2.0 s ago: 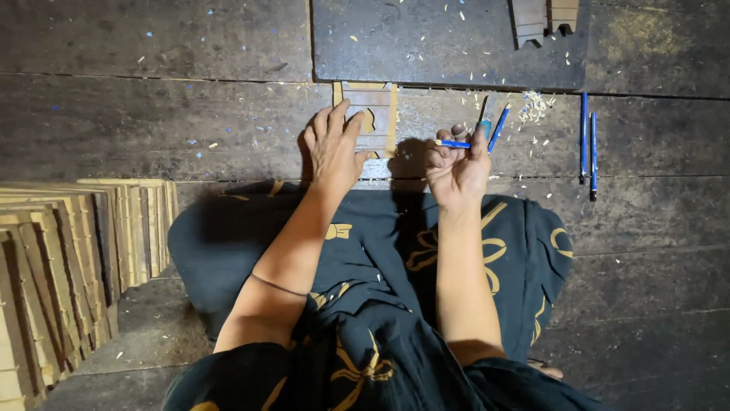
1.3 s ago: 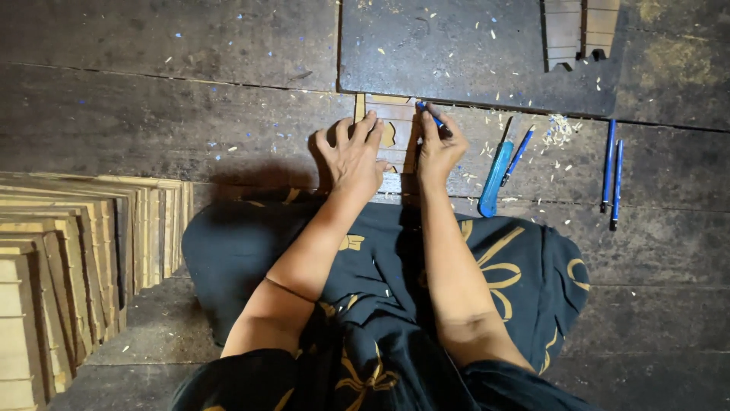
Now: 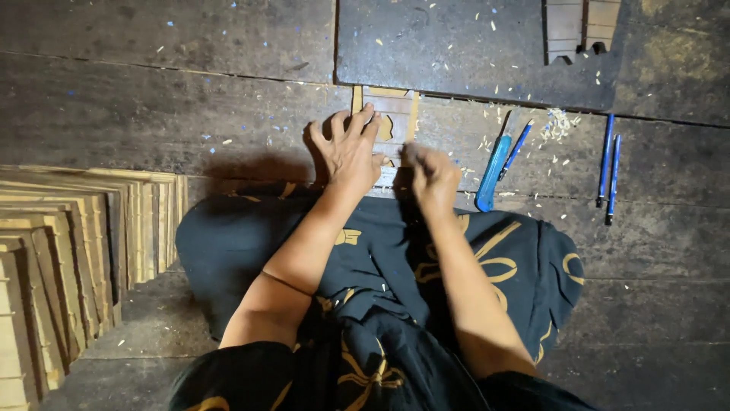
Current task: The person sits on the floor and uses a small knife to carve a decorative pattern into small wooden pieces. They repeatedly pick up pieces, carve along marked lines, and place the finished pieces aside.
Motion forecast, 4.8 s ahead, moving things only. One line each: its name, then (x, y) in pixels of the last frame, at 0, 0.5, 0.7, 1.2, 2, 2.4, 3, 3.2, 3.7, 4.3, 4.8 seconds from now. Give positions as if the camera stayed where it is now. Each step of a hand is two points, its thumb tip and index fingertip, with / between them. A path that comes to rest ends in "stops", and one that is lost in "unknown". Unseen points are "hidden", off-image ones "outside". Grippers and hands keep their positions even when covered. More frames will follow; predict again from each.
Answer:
short blue pencil: (420, 161) (382, 187) hidden hidden hidden hidden hidden hidden hidden (374, 176) (358, 195)
left hand: (381, 159)/(376, 120) (374, 116)/(370, 115) (366, 103)/(375, 81) (367, 95)/outside (377, 103)/outside (404, 106)/outside (356, 81)/outside (350, 74)/outside (372, 103)/outside (364, 155)/(374, 113) (361, 153)/(375, 110)
right hand: (408, 156)/(405, 156) (375, 192)/(374, 185) (368, 166)/(365, 151) (364, 121)/(354, 112) (363, 142)/(355, 126) (361, 151)/(354, 131) (365, 131)/(354, 122) (359, 123)/(359, 120) (370, 203)/(351, 183) (377, 190)/(377, 176) (369, 201)/(358, 189)

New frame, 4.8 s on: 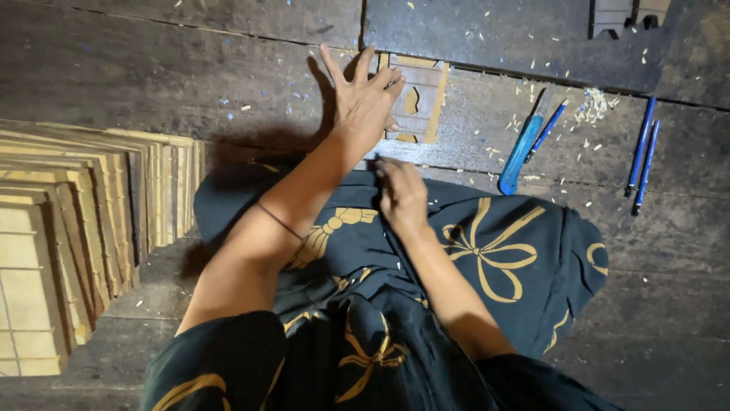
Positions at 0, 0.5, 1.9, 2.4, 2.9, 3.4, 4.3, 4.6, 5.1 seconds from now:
short blue pencil: (381, 169) (399, 147) (416, 100) (421, 109) (426, 107) (433, 101) hidden hidden hidden
left hand: (384, 125)/(403, 80) (382, 121)/(402, 82) (387, 121)/(401, 80) (383, 117)/(402, 77) (388, 124)/(402, 80) (384, 123)/(401, 82) (393, 122)/(404, 78) (398, 98)/(406, 79) (401, 104)/(406, 83)
right hand: (392, 176)/(382, 163) (403, 164)/(394, 153) (418, 111)/(415, 103) (417, 110)/(414, 104) (423, 108)/(419, 104) (419, 104)/(420, 103) (403, 119)/(408, 105) (405, 111)/(405, 101) (400, 109)/(398, 107)

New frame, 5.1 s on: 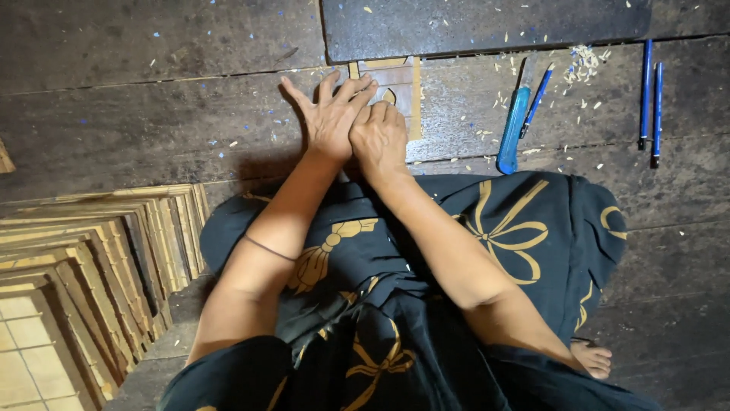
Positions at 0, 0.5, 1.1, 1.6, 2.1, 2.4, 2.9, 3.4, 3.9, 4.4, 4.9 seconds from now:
short blue pencil: hidden hidden hidden (385, 71) (394, 75) (413, 61) (389, 62) (391, 39) hidden hidden hidden
brown template with a central cutout: (390, 97) (390, 97) (390, 97) (390, 97) (390, 97) (390, 97) (390, 97) (390, 97) (390, 97) (419, 109) (460, 163)
left hand: (375, 111)/(377, 89) (374, 113)/(377, 89) (375, 130)/(364, 106) (372, 128)/(372, 86) (372, 130)/(373, 87) (370, 129)/(369, 88) (369, 128)/(369, 87) (365, 128)/(369, 90) (366, 127)/(367, 89) (362, 120)/(360, 86) (403, 150)/(385, 117)
right hand: (374, 116)/(373, 114) (373, 119)/(371, 119) (385, 96)/(387, 91) (389, 90)/(391, 86) (383, 91)/(382, 86) (403, 62)/(402, 57) (382, 63)/(384, 57) (375, 49)/(380, 45) (395, 65)/(390, 62) (409, 149)/(422, 130) (318, 327)/(319, 308)

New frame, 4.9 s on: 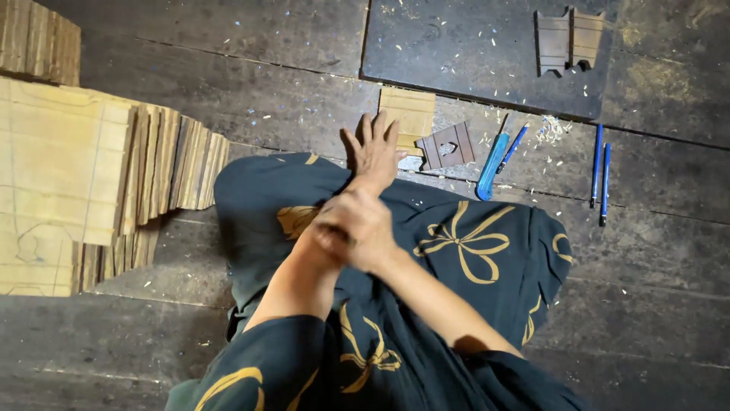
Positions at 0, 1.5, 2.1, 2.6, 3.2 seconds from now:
short blue pencil: hidden (387, 214) (391, 207) (426, 151) (450, 166)
brown template with a central cutout: (447, 147) (447, 147) (447, 147) (448, 149) (471, 158)
blue utility knife: (494, 161) (494, 161) (494, 161) (494, 161) (515, 164)
left hand: (405, 153)/(396, 123) (369, 112)/(358, 101) (386, 125)/(375, 111) (418, 139)/(397, 108) (430, 145)/(406, 87)
right hand: (312, 236)/(316, 227) (368, 215)/(370, 210) (374, 212)/(372, 210) (434, 164)/(433, 141) (440, 167)/(453, 163)

